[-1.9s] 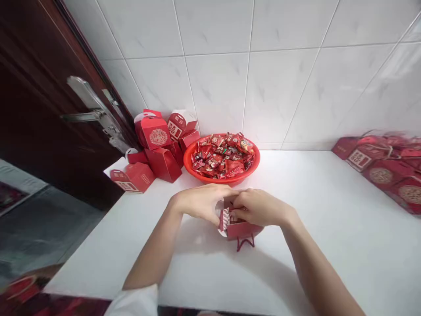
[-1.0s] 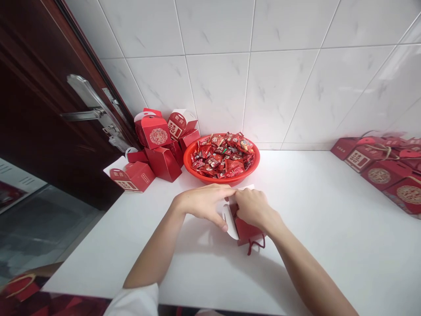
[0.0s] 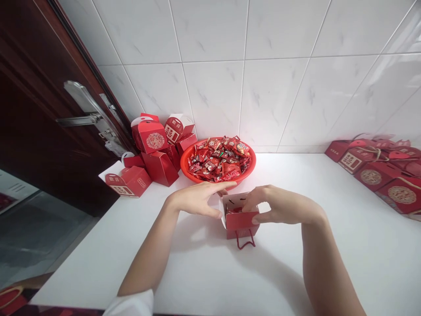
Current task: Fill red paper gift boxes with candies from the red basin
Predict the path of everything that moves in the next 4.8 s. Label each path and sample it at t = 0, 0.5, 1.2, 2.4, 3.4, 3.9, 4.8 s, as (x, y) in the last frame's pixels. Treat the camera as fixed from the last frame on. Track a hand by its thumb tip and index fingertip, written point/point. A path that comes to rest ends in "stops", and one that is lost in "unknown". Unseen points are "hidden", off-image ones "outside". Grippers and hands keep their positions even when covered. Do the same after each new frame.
red paper gift box with red cord handles: (240, 219) (244, 218) (244, 220) (245, 220) (236, 211) (234, 215) (247, 206)
left hand: (221, 215)/(236, 185) (236, 225)/(236, 215) (254, 224)/(245, 203) (241, 208)/(258, 197) (231, 200)/(233, 203) (234, 196)/(236, 197) (244, 193)/(252, 174)
right hand: (253, 220)/(249, 224) (252, 206)/(248, 194) (251, 212)/(245, 208) (253, 210)/(260, 205) (251, 219)/(251, 221) (266, 210)/(241, 192) (253, 172)/(248, 170)

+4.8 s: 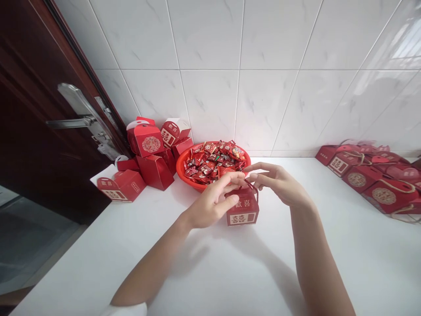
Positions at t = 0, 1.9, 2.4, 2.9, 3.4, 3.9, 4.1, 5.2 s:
red paper gift box with red cord handles: (242, 206) hidden (370, 202) stops
red paper gift box with white flaps: (122, 185) (122, 185) (122, 185) (122, 185) (121, 187) (126, 191) (135, 191) (214, 200)
left hand: (239, 196)/(247, 177) (215, 180)/(220, 172) (202, 174)/(209, 167) (147, 157)/(151, 150) (100, 176)/(101, 177) (99, 195)/(106, 186) (109, 193)/(120, 180) (201, 192)/(212, 178)

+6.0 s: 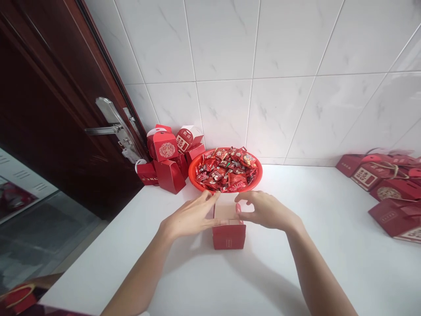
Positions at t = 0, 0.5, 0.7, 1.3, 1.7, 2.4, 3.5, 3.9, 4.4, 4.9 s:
bunch of red and pink candy packets: (237, 181) (239, 178) (242, 174) (237, 179) (252, 171) (245, 174) (239, 165) (236, 166) stops
left hand: (226, 220)/(224, 195) (222, 200)/(224, 188) (223, 184)/(224, 174) (237, 172)/(235, 175) (223, 171)/(224, 170) (225, 170)/(226, 161) (222, 165)/(220, 163) (225, 168)/(221, 165) (226, 169)/(222, 164) (228, 175)/(225, 165)
right hand: (238, 213)/(235, 207) (241, 179)/(239, 181) (246, 174)/(247, 170) (241, 175)/(240, 176) (247, 171)/(247, 167) (241, 174)/(240, 171) (233, 163)/(234, 162) (231, 164)/(230, 162) (225, 168)/(226, 164) (228, 165)/(229, 162)

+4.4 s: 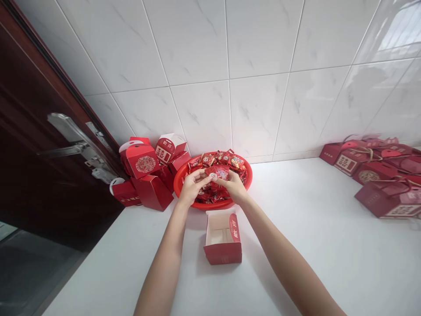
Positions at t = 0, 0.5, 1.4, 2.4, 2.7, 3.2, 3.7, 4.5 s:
bunch of red and pink candy packets: (220, 175) (220, 172) (234, 166) (235, 169) (234, 169) (232, 170) (227, 173) (221, 176)
left hand: (213, 177)/(209, 172) (217, 184)/(213, 172) (215, 189)/(215, 183) (210, 182)/(208, 174) (210, 186)/(212, 178) (206, 177)/(205, 173) (205, 179)/(207, 176) (215, 183)/(209, 173)
right hand: (212, 177)/(213, 172) (215, 174)/(216, 169) (227, 167)/(229, 165) (231, 167)/(233, 164) (230, 167)/(232, 164) (226, 168)/(228, 164) (218, 174)/(219, 169) (212, 177)/(212, 174)

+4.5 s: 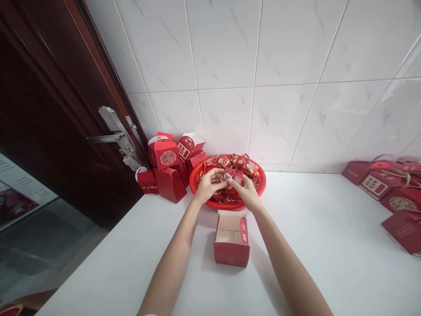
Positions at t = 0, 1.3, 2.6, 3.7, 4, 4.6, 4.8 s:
bunch of red and pink candy packets: (236, 178) (242, 175) stops
left hand: (230, 184)/(224, 174) (220, 184)/(220, 179) (218, 190)/(219, 176) (216, 177)/(212, 165) (214, 178)/(210, 162) (218, 199)/(218, 187) (218, 198)/(219, 187)
right hand: (228, 178)/(227, 175) (238, 172)/(238, 171) stops

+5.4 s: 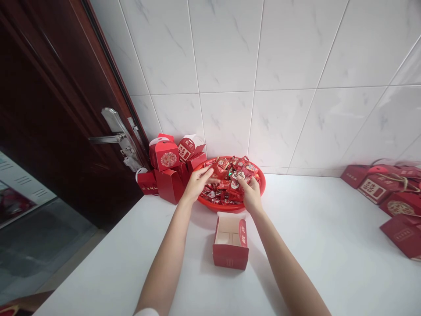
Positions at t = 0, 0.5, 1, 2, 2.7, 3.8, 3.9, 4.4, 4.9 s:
bunch of red and pink candy packets: (243, 177) (242, 176) (240, 177) (248, 179) (235, 194) (226, 222) (233, 221) (222, 211) (223, 228)
red and gold wrapped candy: (212, 170) (226, 173) (226, 178) (224, 236) hidden hidden hidden hidden hidden
left hand: (217, 170)/(218, 172) (227, 180)/(225, 165) (227, 185)/(227, 166) (230, 223)/(233, 231) (223, 223)/(221, 223) (212, 236)/(225, 223) (211, 235)/(227, 219) (215, 233)/(216, 221) (212, 232)/(224, 222)
right hand: (238, 174)/(237, 172) (237, 173)/(236, 170) (234, 174)/(234, 170) (241, 174)/(241, 171) (225, 205)/(228, 193) (228, 231)/(223, 229) (234, 230)/(231, 228) (225, 216)/(221, 212) (228, 227)/(220, 227)

